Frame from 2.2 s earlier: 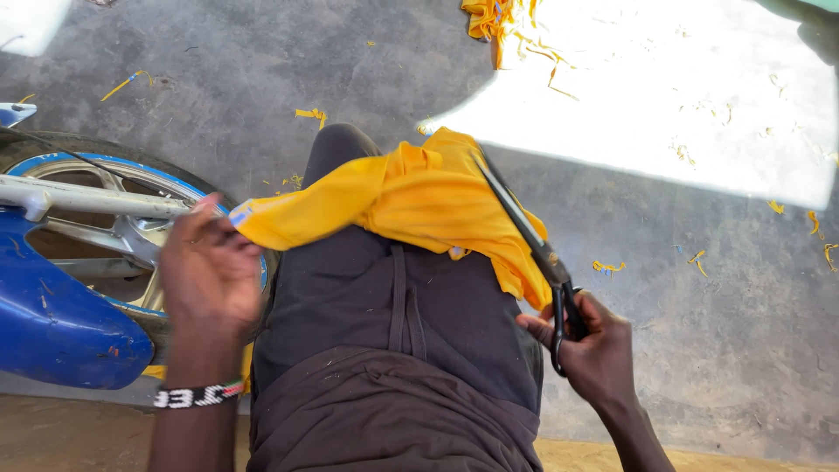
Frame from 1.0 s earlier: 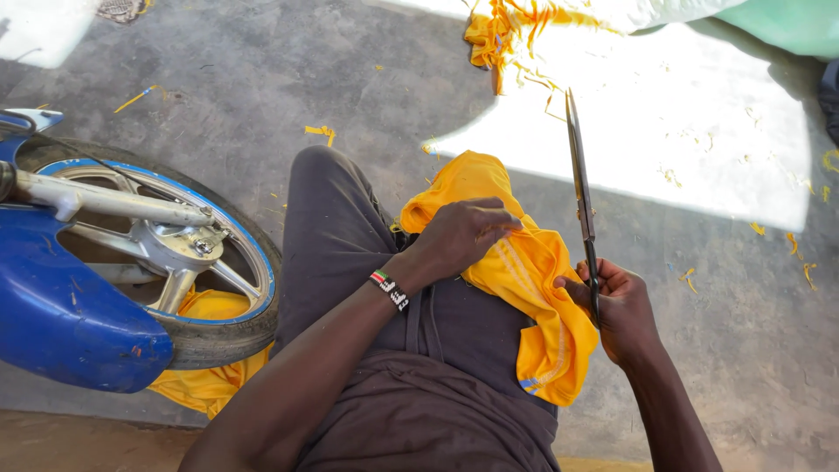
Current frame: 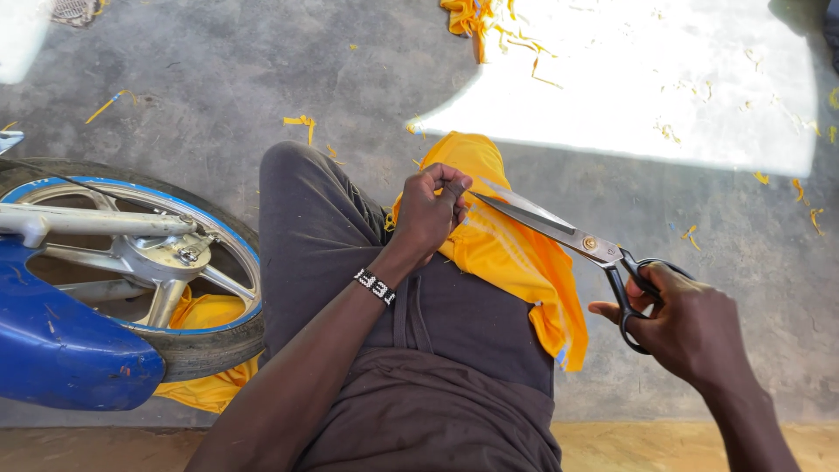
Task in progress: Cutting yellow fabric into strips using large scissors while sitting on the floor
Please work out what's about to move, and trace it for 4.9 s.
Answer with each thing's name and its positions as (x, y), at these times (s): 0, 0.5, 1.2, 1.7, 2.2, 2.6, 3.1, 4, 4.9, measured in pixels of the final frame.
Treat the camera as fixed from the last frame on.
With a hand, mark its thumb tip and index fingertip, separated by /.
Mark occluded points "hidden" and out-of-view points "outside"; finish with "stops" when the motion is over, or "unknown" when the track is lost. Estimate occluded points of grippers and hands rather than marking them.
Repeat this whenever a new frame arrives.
large black-handled scissors: (589, 244) (580, 249) (574, 250) (551, 142) (567, 137) (575, 137) (556, 167) (556, 164) (574, 198)
left hand: (469, 178)/(468, 187) (481, 187)/(479, 190) (475, 187)/(482, 192) (502, 198)/(501, 196) (501, 212)/(513, 198) (526, 215)/(525, 215) (495, 194)/(503, 206) (501, 236)/(485, 229) (485, 184)/(444, 217)
right hand: (593, 311)/(645, 304) (600, 313)/(651, 310) (601, 308)/(649, 308) (533, 214)/(554, 213) (536, 212)/(556, 213) (540, 213)/(560, 217) (525, 236)/(545, 237) (525, 234)/(546, 236) (553, 267)/(581, 264)

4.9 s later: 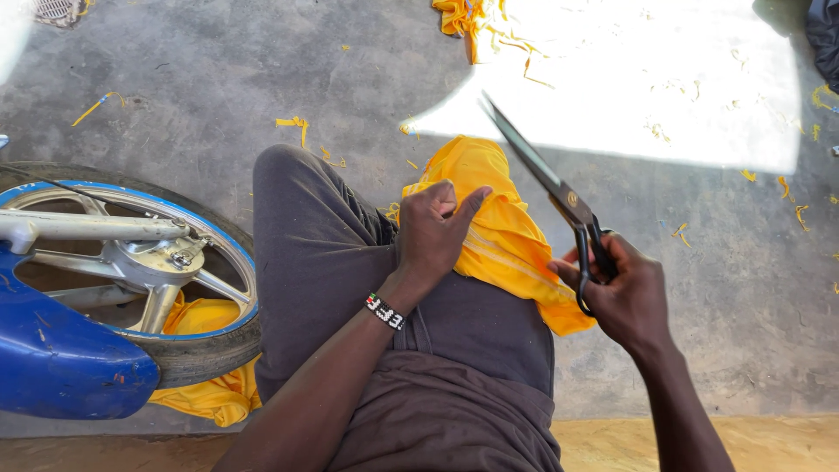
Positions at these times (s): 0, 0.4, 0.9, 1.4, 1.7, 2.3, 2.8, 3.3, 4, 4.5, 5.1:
large black-handled scissors: (570, 201) (577, 251) (566, 244) (536, 253) (538, 249) (534, 221) (559, 186) (544, 214) (539, 209) (560, 250) (544, 261)
yellow garment with pale stripes: (492, 229) (490, 228) (494, 227) (481, 217) (479, 216) (475, 219) (478, 209) (482, 219) (481, 219) (477, 221) (485, 228)
left hand: (483, 187)/(442, 220) (461, 175)/(418, 210) (462, 173)/(439, 214) (408, 147)/(411, 196) (398, 147)/(405, 192) (379, 84)/(339, 36) (416, 217)/(422, 219) (450, 224)/(442, 230) (426, 233)/(427, 236) (412, 191)/(410, 199) (437, 181)/(435, 189)
right hand: (550, 269)/(577, 265) (576, 310)/(620, 310) (569, 303)/(599, 303) (552, 312)/(586, 300) (560, 311)/(592, 297) (531, 287)/(565, 281) (535, 248)/(550, 248) (530, 273)/(543, 280) (528, 269)/(540, 275) (563, 316)/(598, 305) (558, 323)/(586, 314)

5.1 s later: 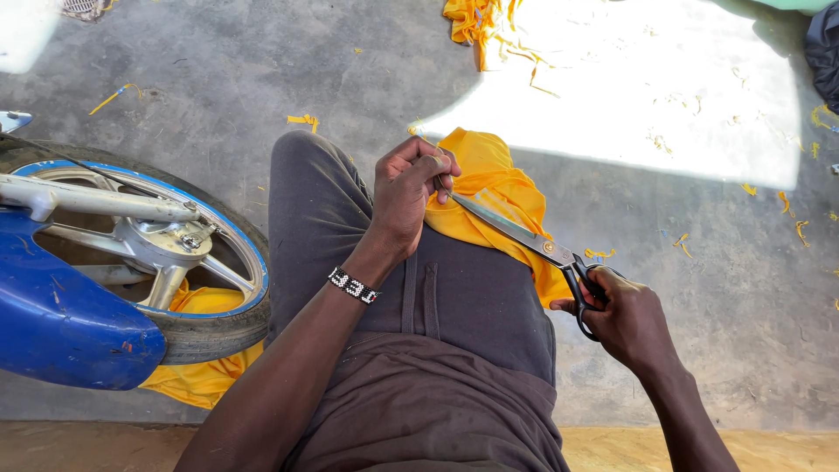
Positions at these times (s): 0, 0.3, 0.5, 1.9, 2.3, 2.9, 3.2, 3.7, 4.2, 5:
large black-handled scissors: (547, 248) (574, 243) (562, 246) (553, 254) (554, 254) (552, 265) (544, 261) (521, 189) (488, 151) (466, 101)
yellow garment with pale stripes: (492, 203) (498, 209) (494, 210) (489, 204) (489, 203) (487, 203) (485, 203) (471, 202) (460, 189) (414, 171)
left hand: (448, 158)/(445, 165) (473, 200)/(475, 189) (472, 217)/(472, 212) (448, 202)/(451, 207) (451, 200)/(453, 205) (444, 196)/(447, 201) (439, 198)/(447, 205) (209, 160)/(159, 123) (439, 198)/(412, 199) (320, 151)/(318, 146)
right hand: (559, 308)/(587, 300) (567, 306)/(601, 304) (559, 308)/(590, 307) (574, 310)/(598, 302) (570, 308)/(601, 299) (557, 321)/(606, 324) (552, 317)/(599, 319) (499, 258)/(529, 250) (478, 213)/(496, 206) (431, 190)/(459, 181)

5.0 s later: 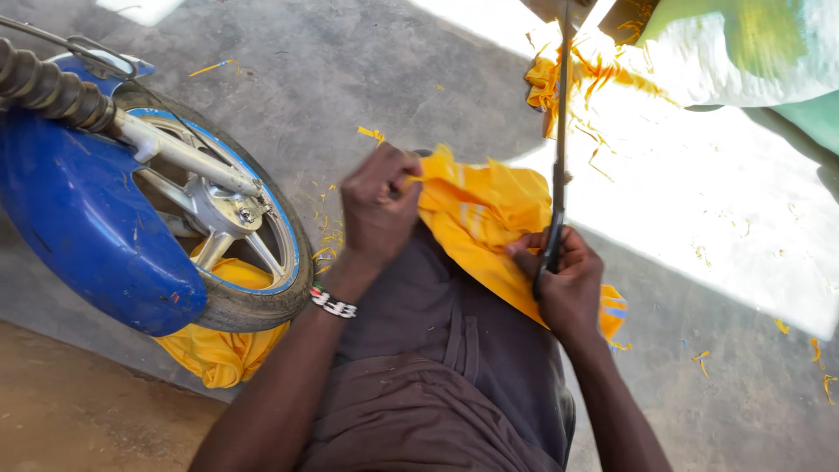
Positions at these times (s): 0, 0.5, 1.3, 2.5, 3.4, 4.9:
large black-handled scissors: (560, 177) (474, 193) (473, 196) (528, 211) (535, 202) (517, 218)
yellow garment with pale stripes: (492, 223) (478, 223) (473, 226) (487, 252) (492, 246) (463, 222)
left hand: (415, 182)/(419, 178) (405, 228)/(395, 224) (389, 198)/(398, 204) (390, 199)/(399, 208) (314, 178)/(320, 174) (435, 210)/(432, 194)
right hand: (502, 245)/(530, 244) (455, 255)/(475, 254) (456, 257)/(477, 255) (563, 268)/(612, 248) (550, 261)/(598, 257) (492, 283)/(517, 278)

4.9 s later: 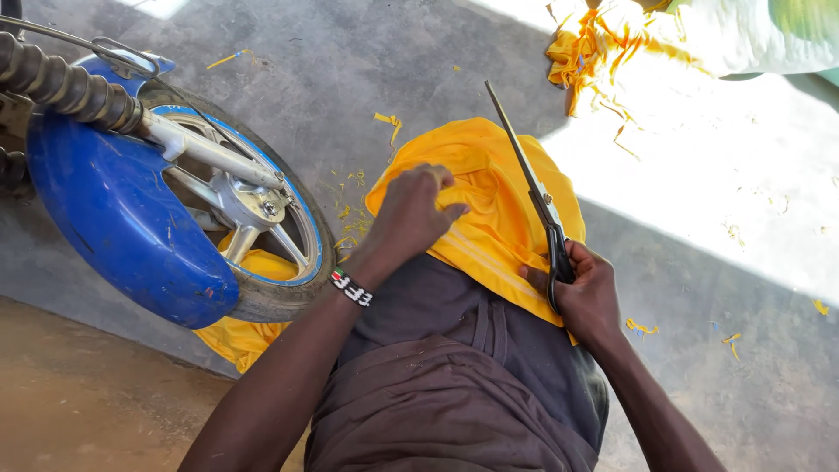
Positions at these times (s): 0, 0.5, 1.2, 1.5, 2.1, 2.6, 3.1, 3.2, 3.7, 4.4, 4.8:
left hand: (459, 199)/(455, 182) (476, 241)/(451, 261) (451, 139)/(458, 148) (486, 154)/(480, 143) (477, 156)/(478, 152) (477, 171)/(479, 144) (452, 140)/(462, 149) (449, 140)/(460, 150) (458, 151)/(461, 164) stops
right hand: (518, 271)/(545, 266) (519, 265)/(544, 263) (522, 266)/(546, 264) (524, 264)/(546, 262) (524, 256)/(547, 255) (522, 257)/(547, 256) (522, 256)/(547, 257) (522, 257)/(547, 257) (522, 257)/(547, 258) (524, 263)/(548, 264) (539, 269)/(565, 269)

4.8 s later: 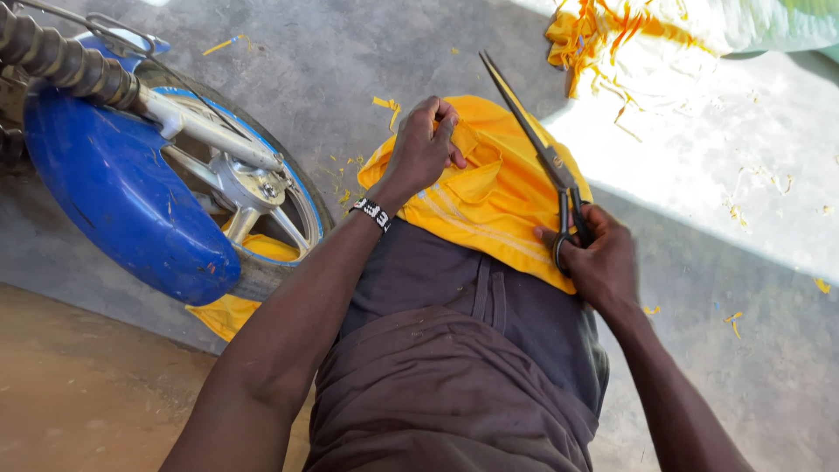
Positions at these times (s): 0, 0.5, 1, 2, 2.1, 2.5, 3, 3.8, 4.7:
large black-handled scissors: (554, 163) (552, 214) (524, 229) (519, 225) (515, 224) (513, 225) (516, 231) (512, 227) (546, 185)
left hand: (449, 115)/(460, 121) (459, 126)/(466, 131) (450, 120)/(458, 125) (456, 127)/(461, 134) (454, 129)/(461, 136) (454, 131)/(461, 139) (444, 119)/(453, 127) (421, 115)/(427, 118) (401, 107)/(408, 109)
right hand: (537, 230)/(563, 229) (557, 253)/(569, 277) (563, 255)/(561, 284) (552, 250)/(545, 277) (543, 250)/(539, 278) (518, 252)/(527, 283) (530, 258)/(541, 293) (523, 255)/(535, 288) (573, 235)/(599, 235)

